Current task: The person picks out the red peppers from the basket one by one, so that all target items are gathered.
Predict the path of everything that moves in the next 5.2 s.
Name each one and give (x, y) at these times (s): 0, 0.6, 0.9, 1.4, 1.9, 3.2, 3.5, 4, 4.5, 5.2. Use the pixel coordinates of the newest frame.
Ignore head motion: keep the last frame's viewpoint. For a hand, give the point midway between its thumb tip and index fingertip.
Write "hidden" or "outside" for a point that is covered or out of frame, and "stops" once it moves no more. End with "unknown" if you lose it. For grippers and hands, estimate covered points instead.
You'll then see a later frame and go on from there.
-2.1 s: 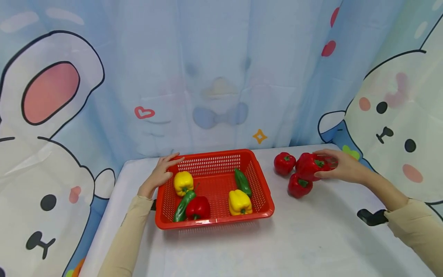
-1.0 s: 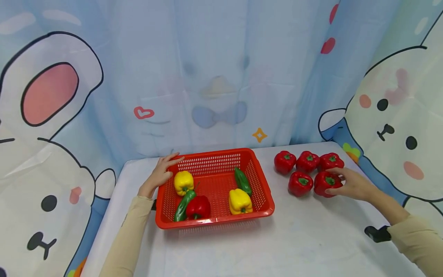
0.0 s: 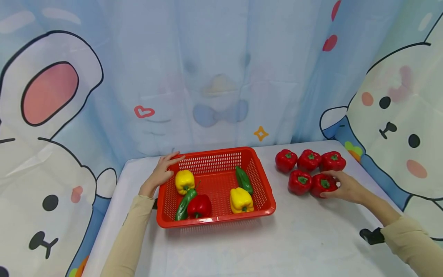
red bell pepper: (199, 206) (199, 206) (199, 206) (199, 206) (199, 206) (199, 206) (202, 207) (205, 199) (210, 190) (215, 189)
right hand: (329, 182) (322, 169) (296, 162) (252, 163) (221, 181) (210, 201) (211, 200) (215, 193) (220, 183) (222, 185)

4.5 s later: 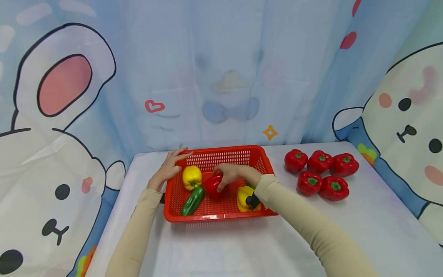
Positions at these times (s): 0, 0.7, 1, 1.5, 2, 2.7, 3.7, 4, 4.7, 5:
red bell pepper: (217, 187) (222, 187) (221, 178) (233, 165) (265, 160) (327, 164) (369, 184) (367, 187) (362, 192) (361, 193)
right hand: (227, 181) (229, 182) (232, 177) (245, 165) (278, 161) (342, 165) (380, 184) (378, 187) (370, 192) (368, 193)

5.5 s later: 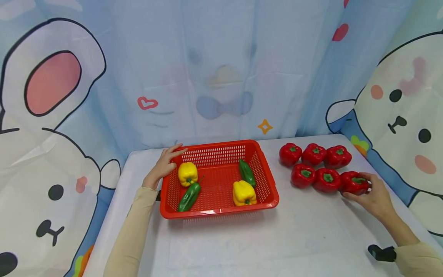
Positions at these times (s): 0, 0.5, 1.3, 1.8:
left hand: (193, 155) (194, 155) (197, 149) (196, 147)
right hand: (359, 181) (361, 179) (357, 161) (339, 149)

